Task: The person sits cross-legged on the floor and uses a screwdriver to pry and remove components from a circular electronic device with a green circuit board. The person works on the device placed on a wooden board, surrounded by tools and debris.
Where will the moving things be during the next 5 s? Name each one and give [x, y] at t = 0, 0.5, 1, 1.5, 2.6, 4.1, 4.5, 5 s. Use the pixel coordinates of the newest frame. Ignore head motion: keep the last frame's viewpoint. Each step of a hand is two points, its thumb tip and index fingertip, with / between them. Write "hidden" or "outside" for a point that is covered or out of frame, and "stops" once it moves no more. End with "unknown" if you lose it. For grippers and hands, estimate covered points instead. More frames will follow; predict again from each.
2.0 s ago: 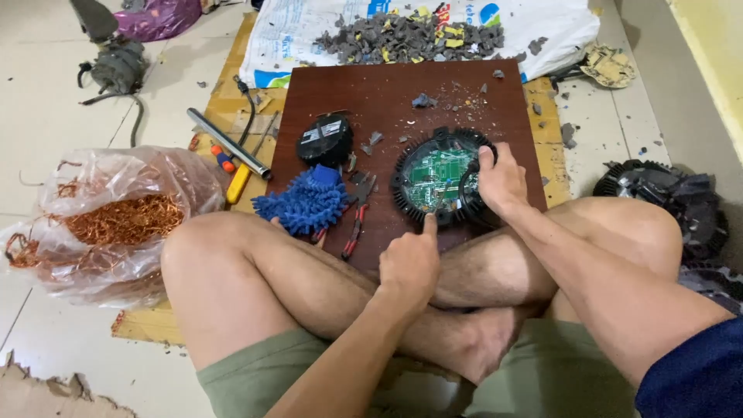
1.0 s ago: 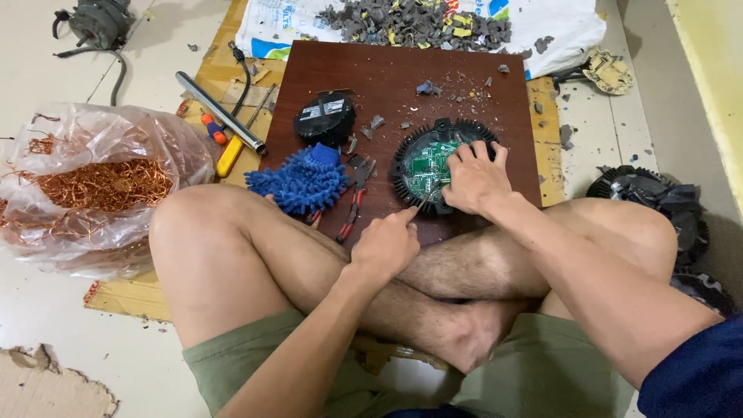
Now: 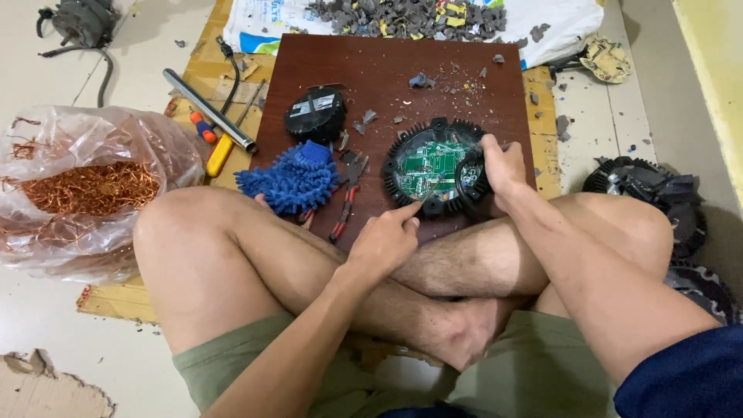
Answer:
screwdriver with purple-blue handle: [423, 202] [434, 203] [443, 194] hidden [373, 198] [378, 234] stops
red and black handled pliers: [349, 192] [349, 192] [349, 192] [349, 192] [349, 192] [396, 180] [398, 180] [415, 193]
left hand: [414, 219]/[421, 206] [437, 216]/[435, 203] [439, 205]/[437, 196] [443, 177]/[450, 182] [380, 207]/[377, 204] [376, 181]/[376, 168] [385, 181]/[381, 172] [397, 199]/[389, 206]
right hand: [481, 140]/[495, 151] [473, 135]/[479, 135] [479, 136]/[487, 136] [463, 139]/[471, 135] [433, 180]/[439, 177] [460, 151]/[482, 156] stops

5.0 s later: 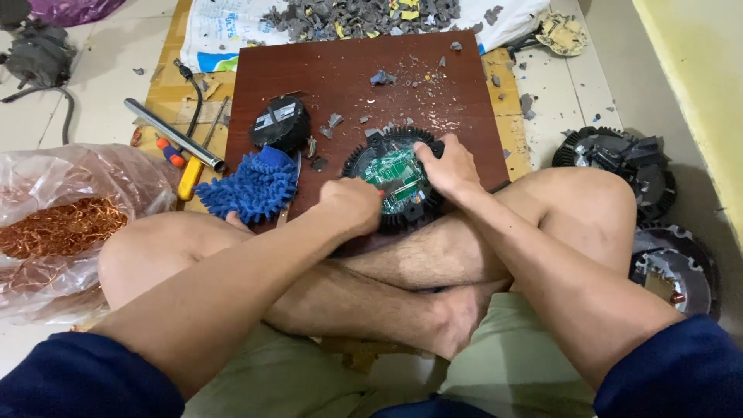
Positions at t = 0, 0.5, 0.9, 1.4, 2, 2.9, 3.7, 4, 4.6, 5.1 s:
round black finned device with green circuit board: [397, 176] [395, 174] [394, 178] [390, 171] [393, 170] [417, 156] [431, 140] [432, 140] [435, 138] [426, 144]
screwdriver with purple-blue handle: [329, 239] [329, 239] [329, 239] [329, 239] [329, 239] [307, 184] [398, 187] [402, 188] [404, 179] [392, 189]
red and black handled pliers: [381, 192] [376, 210] [362, 188] [355, 194] [298, 171] [276, 197] stops
left hand: [367, 199]/[360, 207] [391, 208]/[396, 224] [365, 206]/[369, 208] [364, 214]/[359, 231] [316, 175]/[311, 192] [303, 194]/[300, 185] [394, 211]/[400, 206] [405, 207]/[403, 204] [403, 195]/[402, 192] [393, 212]/[398, 214]
right hand: [418, 145]/[438, 144] [410, 147]/[432, 144] [406, 165]/[403, 151] [406, 162]/[410, 158] [591, 100]/[574, 93] [444, 161]/[472, 151] [453, 156]/[485, 140] stops

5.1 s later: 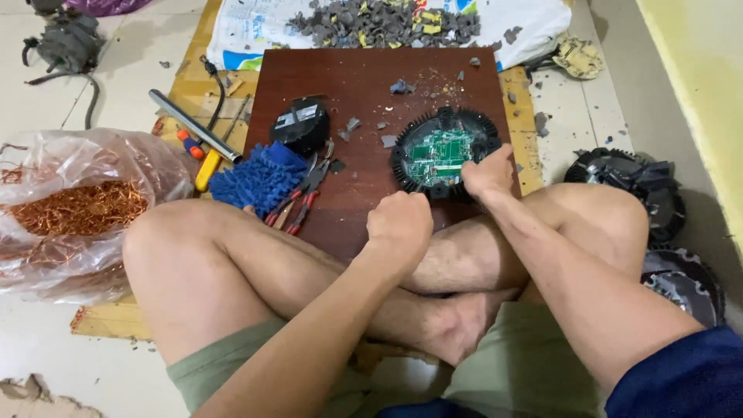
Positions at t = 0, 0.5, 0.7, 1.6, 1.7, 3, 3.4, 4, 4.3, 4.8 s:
round black finned device with green circuit board: [446, 153] [442, 154] [441, 152] [420, 165] [423, 166] [413, 172] [412, 172] [413, 172] [414, 173] [412, 184]
screwdriver with purple-blue handle: [418, 192] [411, 194] [410, 199] [369, 213] [398, 214] [377, 213] [382, 210] [379, 209] [380, 196] [377, 201]
left hand: [410, 216]/[414, 219] [404, 222]/[405, 223] [403, 204]/[411, 209] [369, 213]/[376, 210] [388, 218]/[396, 212] [380, 221]/[389, 215] [378, 217]/[389, 211] [376, 217]/[386, 210] [379, 208]/[393, 203] [381, 205]/[394, 205]
right hand: [470, 167]/[505, 151] [468, 166]/[500, 148] [469, 165]/[502, 148] [442, 160]/[471, 146] [439, 150]/[474, 147] [455, 142]/[461, 139] [456, 143]/[464, 138] [457, 143]/[464, 138] [453, 142]/[465, 139] [443, 148]/[448, 146]

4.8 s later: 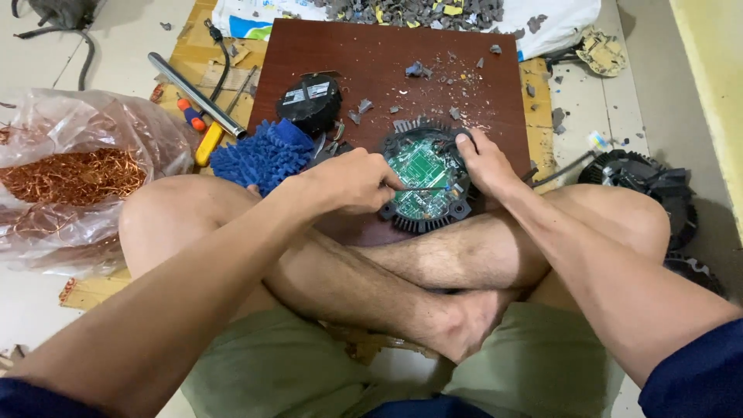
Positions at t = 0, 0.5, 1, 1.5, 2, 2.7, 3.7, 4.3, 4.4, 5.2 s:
screwdriver with purple-blue handle: [402, 189] [401, 202] [399, 189] [397, 196] [413, 216] [401, 210] [414, 205] [441, 221] [443, 220] [440, 210]
left hand: [393, 192]/[406, 194] [388, 214]/[399, 209] [389, 196]/[397, 193] [385, 206]/[395, 198] [404, 229]/[412, 218] [390, 219]/[400, 209] [400, 221]/[411, 219] [439, 235]/[438, 226] [442, 235]/[440, 225] [438, 232]/[437, 216]
right hand: [460, 137]/[463, 135] [459, 135]/[466, 130] [456, 134]/[468, 131] [457, 133]/[469, 130] [458, 133]/[468, 131] [463, 132]/[468, 131] [461, 133]/[471, 131] [467, 132]/[478, 130] [467, 132]/[480, 129] [476, 129]/[484, 128]

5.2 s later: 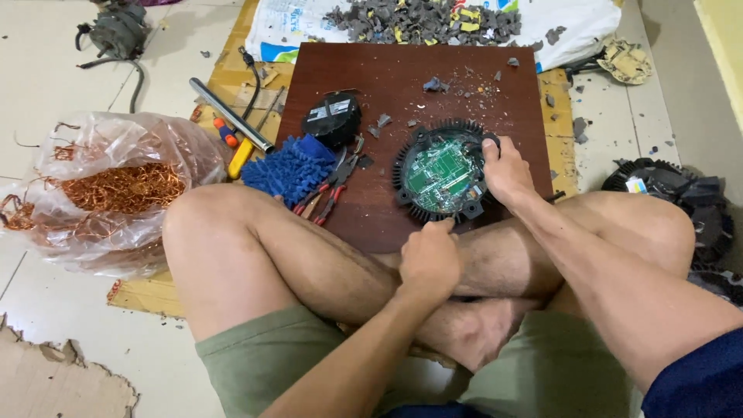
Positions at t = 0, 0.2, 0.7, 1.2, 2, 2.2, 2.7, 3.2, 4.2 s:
round black finned device with green circuit board: [445, 172] [445, 173] [443, 170] [446, 169] [448, 161] [450, 160] stops
screwdriver with purple-blue handle: [453, 219] [457, 221] [447, 213] [447, 211] [371, 183] [430, 196] stops
red and black handled pliers: [330, 187] [330, 187] [330, 187] [330, 187] [330, 187] [329, 184] [341, 169] [419, 172] [446, 204]
left hand: [450, 241]/[450, 226] [459, 237]/[460, 223] [441, 246]/[443, 220] [436, 228]/[441, 216] [369, 195]/[358, 195] [344, 181]/[336, 174] [339, 165]/[322, 173] [404, 189]/[397, 171] [446, 216]/[432, 222]
right hand: [488, 141]/[497, 140] [489, 141]/[500, 140] [485, 140]/[493, 142] [493, 141]/[502, 141] [463, 177]/[466, 173] [463, 180]/[464, 175] [464, 180]/[467, 173] [498, 154]/[509, 153] [498, 151]/[517, 155]

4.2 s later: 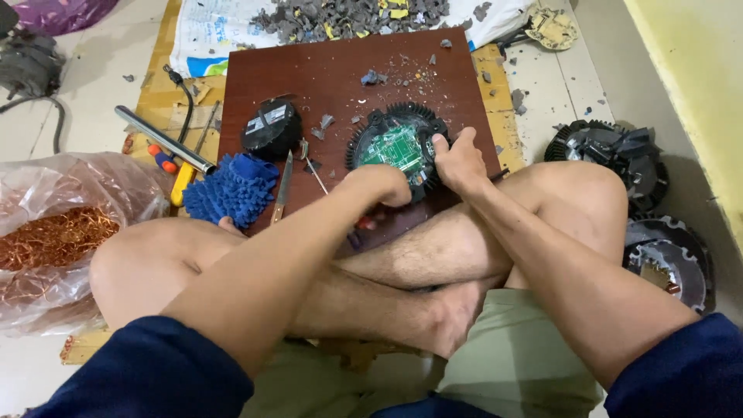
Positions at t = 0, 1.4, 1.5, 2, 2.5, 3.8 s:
round black finned device with green circuit board: [398, 151] [386, 157] stops
red and black handled pliers: [381, 203] [383, 206] [382, 205] [368, 216] [378, 213] [370, 187]
left hand: [397, 210]/[386, 218] [391, 230]/[390, 235] [385, 220]/[383, 227] [382, 212]/[379, 205] [380, 202]/[375, 206] [360, 196]/[360, 199]
right hand: [438, 136]/[458, 137] [423, 129]/[439, 140] [424, 128]/[441, 140] [425, 131]/[442, 144] [416, 128]/[433, 138] [422, 129]/[439, 141]

